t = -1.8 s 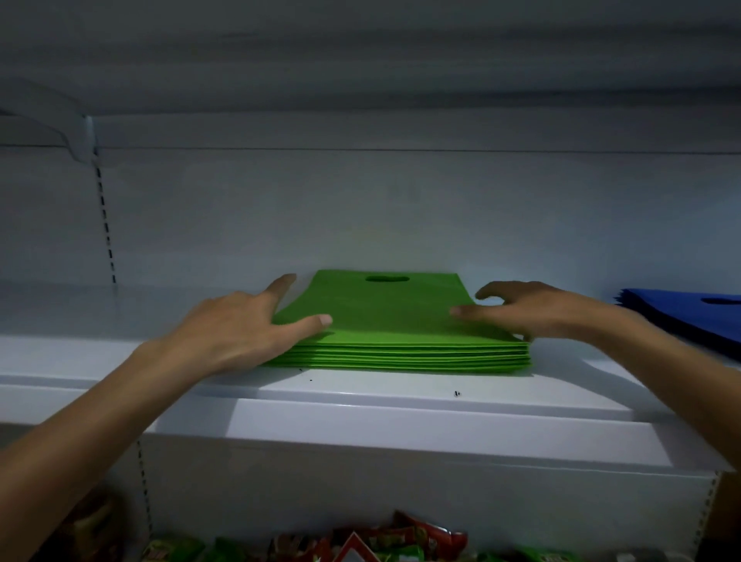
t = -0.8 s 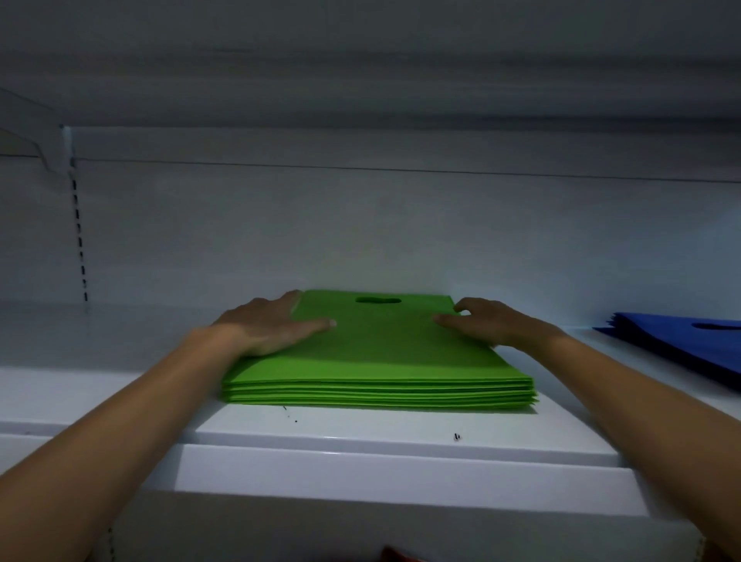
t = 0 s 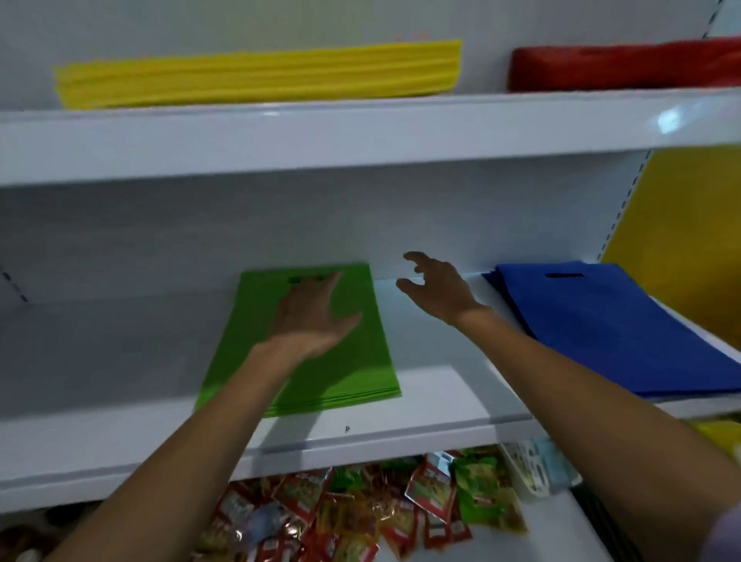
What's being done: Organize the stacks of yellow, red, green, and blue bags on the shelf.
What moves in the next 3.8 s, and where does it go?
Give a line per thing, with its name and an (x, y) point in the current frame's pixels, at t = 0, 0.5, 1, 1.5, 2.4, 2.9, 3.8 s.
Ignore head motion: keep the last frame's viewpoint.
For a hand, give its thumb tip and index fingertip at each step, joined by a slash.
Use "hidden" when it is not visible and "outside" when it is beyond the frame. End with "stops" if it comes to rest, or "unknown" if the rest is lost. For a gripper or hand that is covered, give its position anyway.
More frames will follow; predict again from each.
left hand: (360, 309)/(337, 263) (547, 324)/(515, 274) (594, 337)/(544, 302) (593, 324)/(540, 295) (596, 343)/(550, 306) (645, 376)/(553, 312) (634, 380)/(553, 316)
right hand: (398, 277)/(405, 252) (579, 298)/(577, 267) (661, 314)/(653, 292) (645, 296)/(639, 273) (658, 331)/(659, 305) (679, 330)/(671, 317) (702, 369)/(670, 311)

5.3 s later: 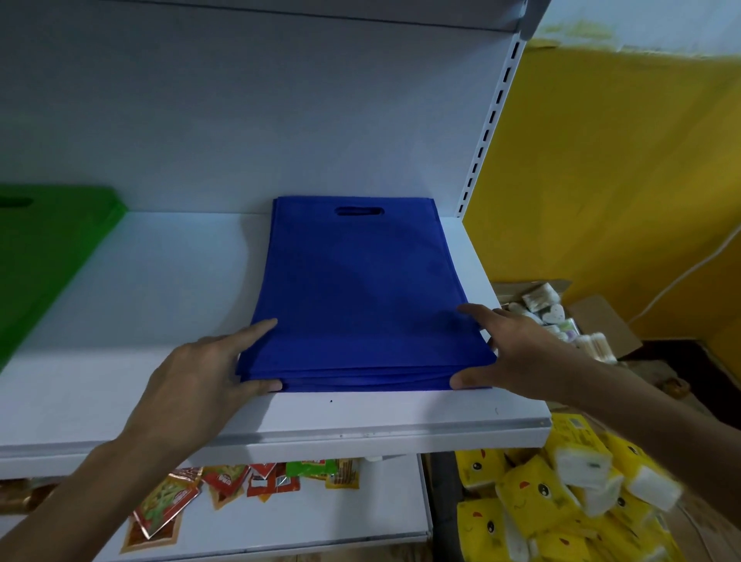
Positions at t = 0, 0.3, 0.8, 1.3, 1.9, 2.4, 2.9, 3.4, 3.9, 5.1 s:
stack of blue bags: (362, 292) (362, 292) (363, 297) (369, 301) (371, 301) (365, 303) (364, 307) (366, 303) stops
left hand: (277, 385)/(274, 310) (301, 402)/(280, 308) (274, 271)/(254, 227) (312, 236)/(288, 197) (289, 261)/(252, 226) (277, 313)/(259, 265) (290, 400)/(274, 296) (280, 393)/(269, 297) (290, 398)/(274, 299) (291, 361)/(284, 295)
right hand: (442, 375)/(446, 301) (443, 392)/(443, 316) (446, 271)/(463, 245) (421, 223)/(442, 206) (437, 244)/(455, 224) (454, 305)/(466, 280) (451, 393)/(450, 322) (451, 378)/(454, 316) (449, 371)/(454, 319) (460, 340)/(461, 298)

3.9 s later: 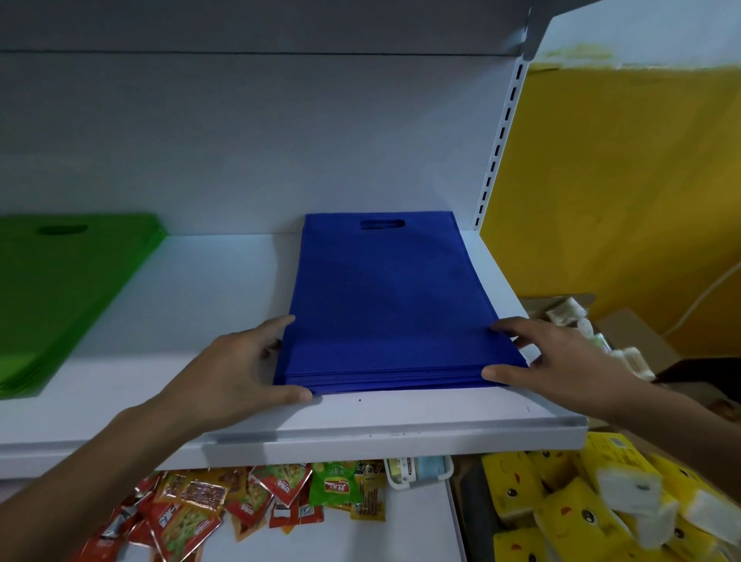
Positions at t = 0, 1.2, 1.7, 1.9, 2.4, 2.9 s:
left hand: (321, 395)/(302, 303) (321, 356)/(314, 294) (334, 298)/(304, 260) (326, 293)/(303, 260) (337, 363)/(299, 297) (315, 384)/(306, 302)
right hand: (477, 367)/(479, 320) (486, 333)/(483, 298) (462, 280)/(469, 280) (472, 272)/(476, 277) (492, 306)/(500, 323) (472, 398)/(503, 356)

